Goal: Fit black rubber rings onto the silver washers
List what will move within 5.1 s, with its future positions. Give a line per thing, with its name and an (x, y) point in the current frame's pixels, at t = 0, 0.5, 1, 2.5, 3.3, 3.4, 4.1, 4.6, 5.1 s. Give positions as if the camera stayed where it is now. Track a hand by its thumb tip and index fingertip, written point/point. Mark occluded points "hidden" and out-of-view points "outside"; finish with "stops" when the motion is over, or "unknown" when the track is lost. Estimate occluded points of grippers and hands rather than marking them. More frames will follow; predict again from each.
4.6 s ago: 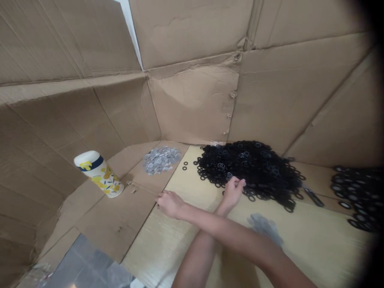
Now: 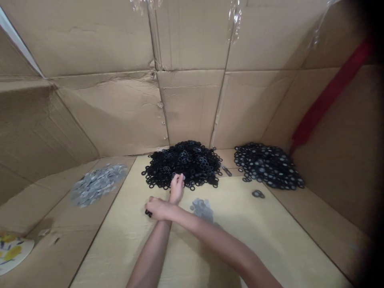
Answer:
handful of black rubber rings: hidden hidden (200, 193) (190, 209) (190, 211) (191, 210) (191, 211) (192, 210) (197, 214)
black rubber ring: hidden hidden (201, 185) (202, 207) (205, 209) (205, 209) (205, 211) (206, 207) (204, 211)
left hand: (184, 174)/(182, 181) (182, 173)/(180, 180) (204, 182)/(200, 187) (206, 210)/(202, 203) (207, 211)/(203, 206) (206, 211)/(203, 206) (208, 213)/(203, 207) (208, 212)/(204, 204) (215, 219)/(210, 214)

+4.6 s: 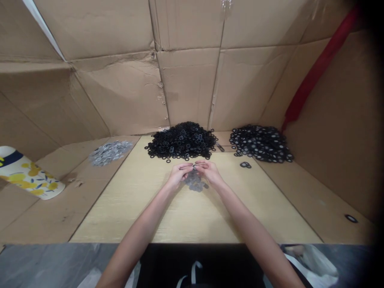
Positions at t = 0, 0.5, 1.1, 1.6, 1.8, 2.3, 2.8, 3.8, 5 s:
handful of black rubber rings: (182, 168) (186, 170) (184, 170) (184, 173) (185, 171) (190, 169) (192, 170) (180, 164) (182, 169)
left hand: (194, 168)/(193, 165) (200, 173)/(197, 171) (196, 169)/(194, 168) (195, 170)/(195, 172) (196, 169)/(196, 168) (201, 169)/(201, 165) (202, 173)/(201, 167) (192, 167)/(191, 162) (197, 169)/(193, 163)
right hand: (194, 167)/(196, 163) (192, 167)/(196, 165) (195, 167)/(194, 168) (197, 170)/(193, 171) (197, 168)/(195, 170) (201, 167)/(200, 162) (200, 169)/(201, 166) (193, 166)/(197, 160) (194, 164)/(200, 160)

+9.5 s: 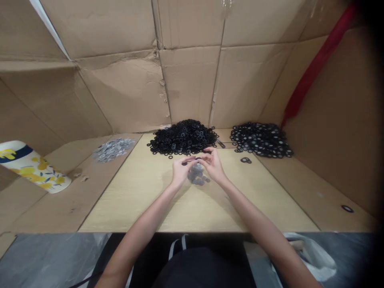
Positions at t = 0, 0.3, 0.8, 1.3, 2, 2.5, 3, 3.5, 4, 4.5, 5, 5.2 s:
right hand: (198, 159)/(205, 151) (198, 159)/(205, 151) (200, 157)/(207, 150) (198, 159)/(205, 155) (199, 159)/(207, 155) (198, 158)/(207, 154) (197, 161)/(203, 154) (198, 161)/(200, 157) (195, 162)/(200, 157) (196, 161)/(195, 157) (200, 164)/(190, 158) (198, 165)/(189, 157)

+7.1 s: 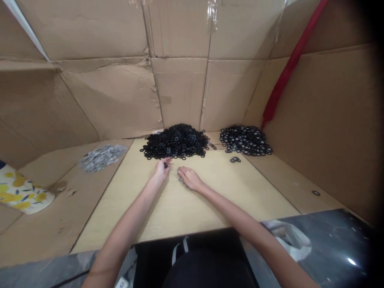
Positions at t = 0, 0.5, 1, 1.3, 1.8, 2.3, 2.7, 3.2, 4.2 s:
handful of black rubber rings: (166, 166) (166, 169) (169, 165) (170, 166) (172, 170) (174, 171) (174, 173) (177, 171) (176, 166)
black rubber ring: hidden hidden hidden (173, 162) (176, 165) (177, 167) (179, 167) (186, 169) (186, 163)
silver washer: hidden hidden hidden hidden hidden (188, 172) (189, 171) (188, 167) (188, 163)
left hand: (168, 162)/(169, 157) (166, 162)/(169, 161) (172, 163)/(169, 155) (174, 163)/(173, 157) (176, 166)/(175, 160) (178, 167)/(177, 165) (178, 168)/(177, 166) (185, 169)/(185, 167) (189, 164)/(186, 161)
right hand: (178, 171)/(176, 174) (180, 183)/(178, 169) (181, 172)/(181, 174) (182, 181)/(179, 171) (184, 178)/(181, 172) (189, 175)/(187, 175) (189, 175)/(187, 167) (189, 168)/(188, 165) (187, 163)/(191, 155)

